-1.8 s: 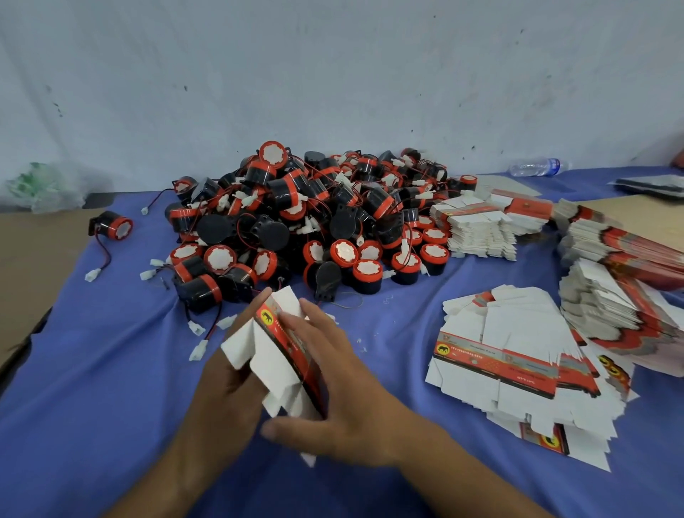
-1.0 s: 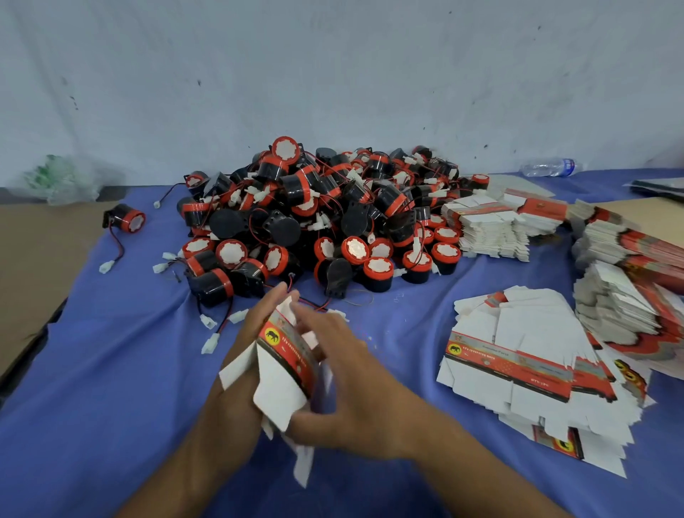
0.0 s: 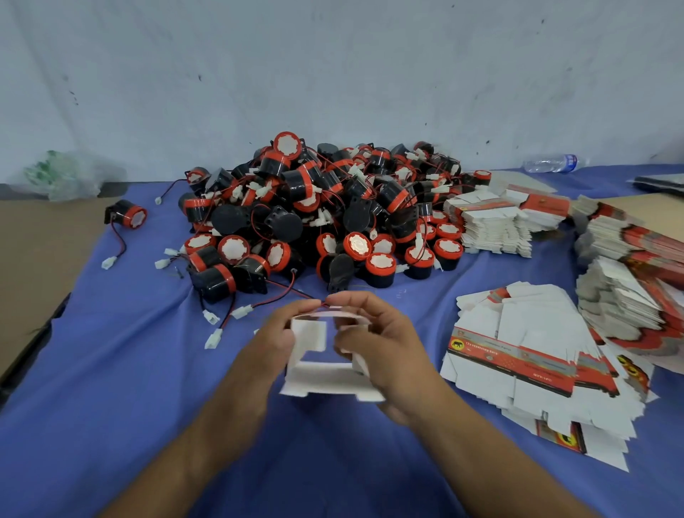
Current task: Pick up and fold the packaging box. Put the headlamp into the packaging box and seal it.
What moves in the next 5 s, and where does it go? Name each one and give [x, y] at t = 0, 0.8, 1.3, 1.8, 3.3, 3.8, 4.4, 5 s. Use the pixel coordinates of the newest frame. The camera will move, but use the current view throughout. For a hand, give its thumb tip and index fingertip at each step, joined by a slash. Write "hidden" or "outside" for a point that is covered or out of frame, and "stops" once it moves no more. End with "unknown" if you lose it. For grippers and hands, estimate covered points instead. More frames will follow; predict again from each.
red and white packaging box: [329, 352] [324, 321] [319, 345] [330, 345] [327, 350] [328, 333] [293, 326] [288, 339]
left hand: [302, 337]/[324, 323] [351, 374]/[304, 287] [334, 373]/[320, 306] [352, 386]/[317, 303] [337, 396]/[321, 296] [318, 361]/[303, 327] [277, 349]/[265, 347] [284, 363]/[258, 292]
right hand: [333, 336]/[320, 308] [324, 314]/[329, 300] [319, 328]/[325, 324] [322, 338]/[307, 314] [311, 380]/[307, 284] [342, 352]/[353, 316] [345, 317]/[352, 296] [349, 309]/[334, 283]

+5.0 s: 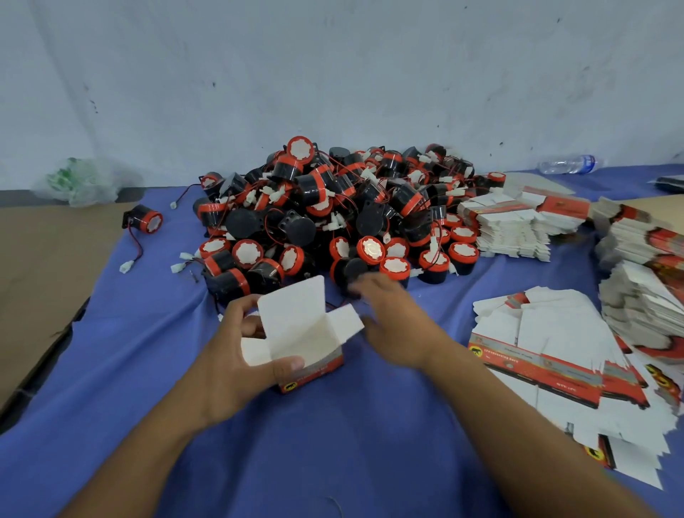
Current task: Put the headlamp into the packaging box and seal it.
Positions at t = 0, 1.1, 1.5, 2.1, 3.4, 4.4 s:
red and white packaging box: [303, 344] [316, 351] [312, 352] [328, 335] [331, 340] [333, 345]
black and red wired headlamp: [352, 274] [336, 333] [329, 350] hidden hidden [346, 335]
left hand: [300, 369]/[273, 297] [341, 384]/[295, 307] [334, 380]/[293, 323] [323, 379]/[339, 348] [323, 364]/[327, 323] [326, 365]/[325, 316]
right hand: [363, 314]/[348, 287] [318, 355]/[340, 338] [318, 346]/[328, 340] [307, 401]/[274, 373] [320, 362]/[320, 369] [327, 360]/[322, 373]

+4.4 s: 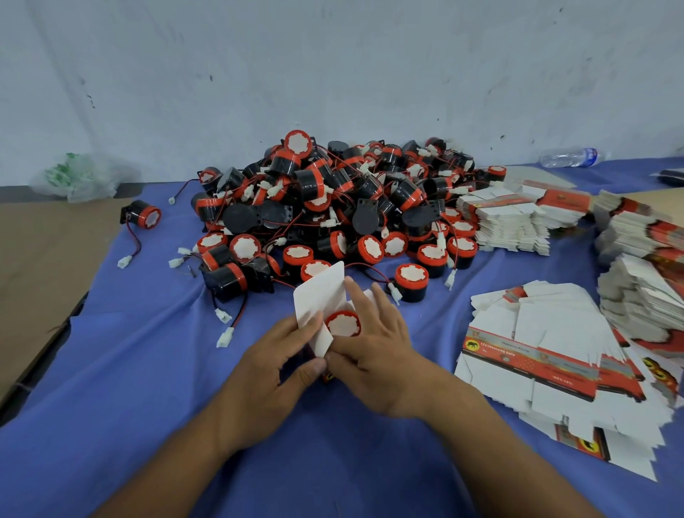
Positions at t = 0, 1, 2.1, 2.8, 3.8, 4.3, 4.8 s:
red and white packaging box: [329, 340] [332, 348] [333, 358] [326, 353] [333, 353] hidden hidden
left hand: [323, 359]/[322, 310] [314, 341]/[314, 303] [321, 361]/[301, 290] [318, 363]/[320, 321] [312, 357]/[321, 327] [304, 344]/[310, 346] [306, 346]/[311, 351]
right hand: [323, 354]/[319, 367] [343, 336]/[333, 308] [338, 336]/[323, 319] [328, 356]/[324, 336] [329, 383]/[320, 318] unknown

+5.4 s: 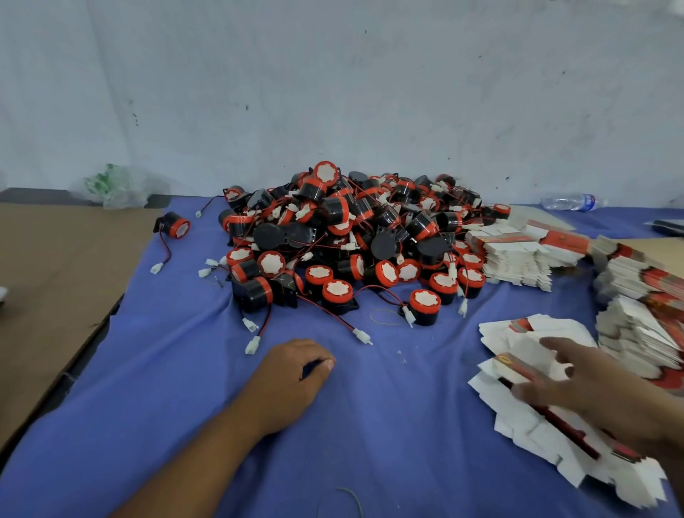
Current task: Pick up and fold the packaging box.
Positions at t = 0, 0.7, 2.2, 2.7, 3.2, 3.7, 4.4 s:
red and white packaging box: [545, 395] [538, 360] [337, 345] [329, 365] [364, 374] [332, 371] [336, 350]
left hand: [328, 360]/[332, 370] [333, 357]/[337, 366] [325, 367]/[336, 300] [301, 313]/[332, 319] [341, 344]/[371, 330] [317, 338]/[336, 325] [330, 331]/[330, 312]
right hand: [505, 404]/[534, 338] [530, 317]/[544, 331] [366, 340]/[353, 328] [342, 376]/[319, 334] [365, 351]/[370, 321] [339, 366]/[331, 335] [353, 339]/[337, 319]

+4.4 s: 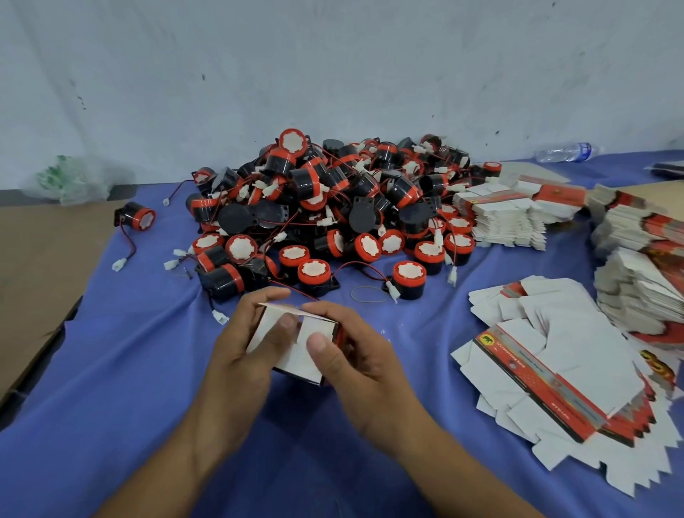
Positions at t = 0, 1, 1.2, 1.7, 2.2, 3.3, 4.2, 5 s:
red and white packaging box: [294, 344] [306, 350] [303, 350] [303, 359] [298, 357] [279, 339] [285, 339] [312, 336]
left hand: [292, 320]/[293, 298] [268, 322]/[298, 308] [268, 326]/[292, 300] [262, 315]/[290, 322] [248, 315]/[284, 320] [240, 304]/[259, 303] [262, 320]/[250, 307] [322, 364]/[292, 335]
right hand: [311, 330]/[295, 307] [302, 358]/[301, 325] [300, 358]/[303, 315] [297, 346]/[294, 323] [289, 353]/[286, 323] [319, 341]/[301, 305] [327, 322]/[328, 341] [331, 366]/[335, 326]

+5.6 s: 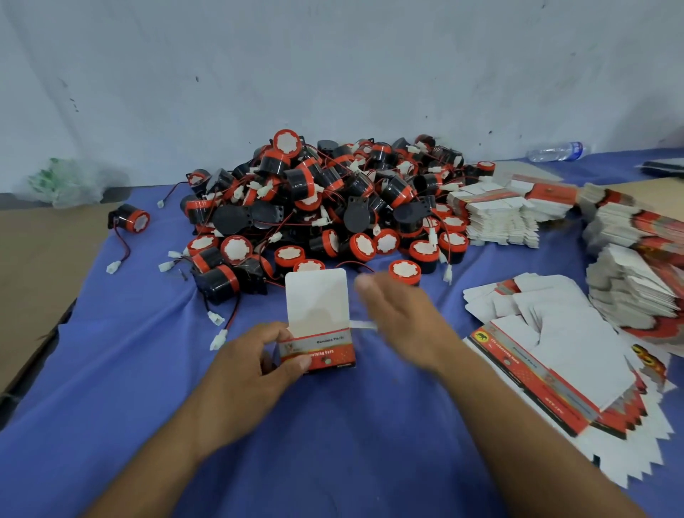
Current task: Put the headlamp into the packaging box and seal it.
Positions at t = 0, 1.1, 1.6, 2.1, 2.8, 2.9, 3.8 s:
red and white packaging box: [318, 336] [318, 342] [323, 336] [314, 336] [321, 357] [321, 358] [323, 342]
black and red wired headlamp: [404, 274] [348, 308] [329, 323] [321, 333] [319, 358] [321, 359] hidden
left hand: [309, 357]/[305, 347] [314, 378]/[299, 325] [304, 341]/[320, 344] [294, 334]/[300, 351] [310, 343]/[293, 322] [309, 341]/[296, 324] [303, 339]/[305, 300]
right hand: [346, 289]/[356, 303] [351, 329]/[334, 301] [323, 339]/[322, 326] [316, 337]/[327, 346] [316, 328]/[307, 321] [321, 328]/[309, 316] [306, 362]/[310, 371]

